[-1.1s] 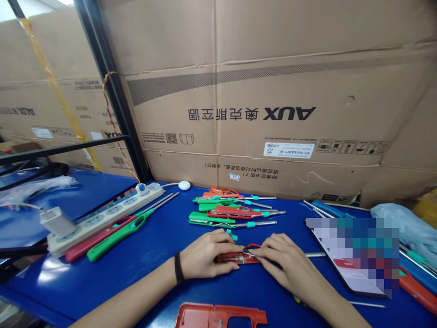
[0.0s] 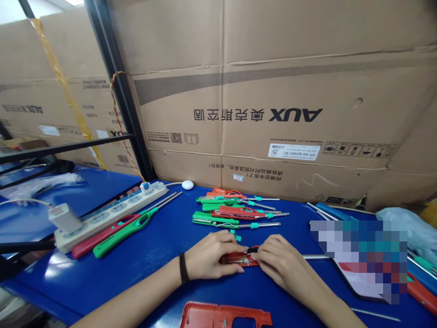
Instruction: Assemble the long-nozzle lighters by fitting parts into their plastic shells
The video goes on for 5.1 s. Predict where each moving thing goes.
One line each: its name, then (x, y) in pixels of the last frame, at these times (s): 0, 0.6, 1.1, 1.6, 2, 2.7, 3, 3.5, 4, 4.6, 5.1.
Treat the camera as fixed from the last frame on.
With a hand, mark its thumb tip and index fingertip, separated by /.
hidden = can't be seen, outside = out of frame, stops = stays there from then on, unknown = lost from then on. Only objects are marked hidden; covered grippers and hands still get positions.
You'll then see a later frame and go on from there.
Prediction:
left hand: (245, 275)/(250, 251) (243, 271)/(251, 256) (243, 270)/(249, 256) (243, 270)/(249, 253) (242, 268)/(246, 259) (243, 268)/(251, 258) (242, 268)/(250, 258) (241, 271)/(249, 264) (241, 271)/(252, 267) (240, 270)/(254, 265) (241, 272)/(256, 267)
right hand: (258, 255)/(254, 263) (260, 258)/(252, 253) (257, 261)/(249, 259) (262, 256)/(251, 250) (270, 258)/(263, 257) (264, 262)/(266, 264) (266, 263)/(264, 266) (262, 262)/(262, 265) (262, 267)/(261, 266) (270, 263)/(267, 269) (278, 275)/(266, 277)

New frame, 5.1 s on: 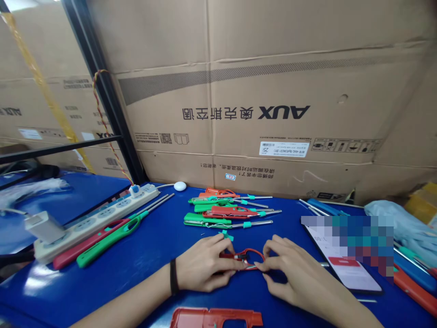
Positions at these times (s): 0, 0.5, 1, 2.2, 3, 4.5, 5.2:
small teal plastic trigger: (228, 237) (228, 237) (230, 236) (251, 260) (249, 260) stops
left hand: (233, 273)/(248, 268) (231, 268)/(242, 258) (229, 237)/(230, 235) (243, 278)/(246, 254) (246, 278)/(243, 258) (245, 276)/(248, 273) (244, 278)/(250, 264)
right hand: (270, 275)/(259, 277) (263, 279)/(256, 278) (261, 255)/(263, 262) (264, 261)/(258, 268) (259, 264)/(255, 268) (266, 265)/(257, 272) (260, 268)/(254, 277)

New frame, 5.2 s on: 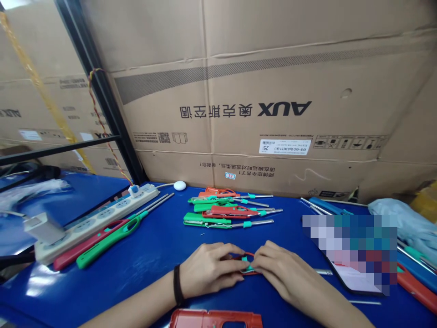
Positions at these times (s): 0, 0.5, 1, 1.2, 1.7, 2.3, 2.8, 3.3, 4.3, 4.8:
open red lighter body with metal nozzle: (246, 265) (245, 265) (245, 265) (245, 266) (243, 266) (243, 256) (240, 256) stops
red lighter shell cover half: (216, 319) (216, 319) (216, 319) (216, 319) (216, 319) (216, 319) (216, 319) (215, 298) (242, 239) (244, 240)
small teal plastic trigger: (247, 264) (247, 263) (246, 263) (246, 264) (245, 264) (243, 256) stops
left hand: (244, 280)/(249, 265) (243, 279)/(251, 266) (242, 279)/(250, 265) (243, 280)/(249, 266) (243, 279)/(247, 269) (239, 267)/(248, 256) (219, 281)/(231, 281) (204, 307)/(218, 297) (215, 261)/(225, 257) (215, 266)/(223, 261)
right hand: (260, 269)/(253, 278) (262, 262)/(259, 269) (262, 263)/(257, 270) (261, 264)/(257, 271) (263, 270)/(255, 275) (273, 248)/(278, 256) (264, 258)/(259, 261) (252, 305)/(247, 295) (263, 246)/(257, 237) (255, 261)/(252, 265)

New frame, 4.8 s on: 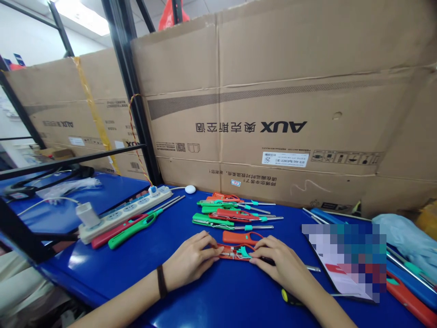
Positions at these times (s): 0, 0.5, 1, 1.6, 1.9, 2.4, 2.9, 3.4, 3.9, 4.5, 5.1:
open red lighter body with metal nozzle: (238, 254) (241, 254) (241, 254) (244, 258) (249, 258) (247, 258) stops
left hand: (218, 257)/(225, 255) (223, 271)/(231, 268) (228, 244)/(229, 236) (245, 256)/(247, 246) (247, 266)/(252, 260) stops
right hand: (253, 259)/(250, 262) (271, 231)/(271, 239) (275, 246)/(274, 245) (274, 259)/(273, 258) (269, 257)/(268, 258) (269, 257)/(264, 257) (270, 255)/(262, 256) (273, 258)/(264, 264) (265, 257)/(258, 257) (271, 259)/(261, 263) (267, 256)/(260, 263)

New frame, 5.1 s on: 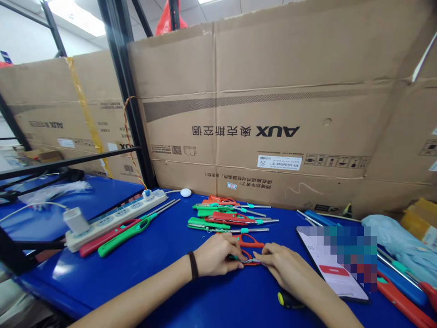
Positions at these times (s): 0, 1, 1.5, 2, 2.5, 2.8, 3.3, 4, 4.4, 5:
left hand: (242, 269)/(247, 265) (253, 263)/(255, 258) (253, 263)/(255, 260) (254, 266)/(255, 264) (255, 271)/(254, 264) (254, 271)/(254, 264) (255, 272)/(253, 256) (256, 273)/(254, 262) stops
right hand: (263, 260)/(256, 267) (264, 258)/(257, 260) (261, 262)/(259, 261) (263, 263)/(258, 267) (264, 264)/(256, 271) (267, 267)/(256, 274) (272, 269)/(254, 272) (269, 266)/(260, 270) (272, 267)/(264, 278) (271, 268)/(264, 280)

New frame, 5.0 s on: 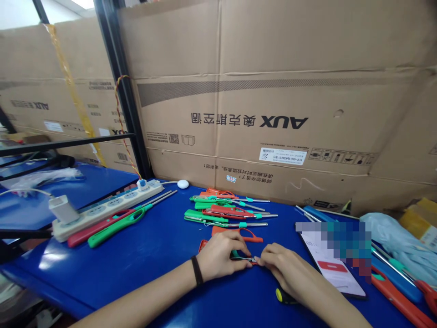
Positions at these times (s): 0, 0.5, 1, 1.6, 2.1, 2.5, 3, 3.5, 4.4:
open red lighter body with metal nozzle: (238, 258) (238, 260) (229, 258) (229, 258) (229, 258) (228, 258) (228, 259) (229, 260) (231, 262)
red lighter shell cover half: (238, 236) (238, 236) (233, 236) (226, 235) (224, 227) (221, 223) (221, 224) (224, 236) (229, 256)
left hand: (252, 266)/(251, 258) (252, 267)/(252, 260) (223, 236)/(222, 227) (223, 237)/(218, 236) (225, 225)/(215, 234) (224, 247)/(212, 230) (216, 236)/(218, 223) (216, 248)/(216, 246) (219, 277)/(224, 250)
right hand: (268, 262)/(261, 273) (268, 263)/(258, 265) (252, 245)/(253, 237) (247, 240)/(247, 238) (252, 230)/(254, 236) (236, 265)/(231, 263) (241, 262)/(235, 269) (255, 236)/(250, 218) (252, 266)/(250, 257)

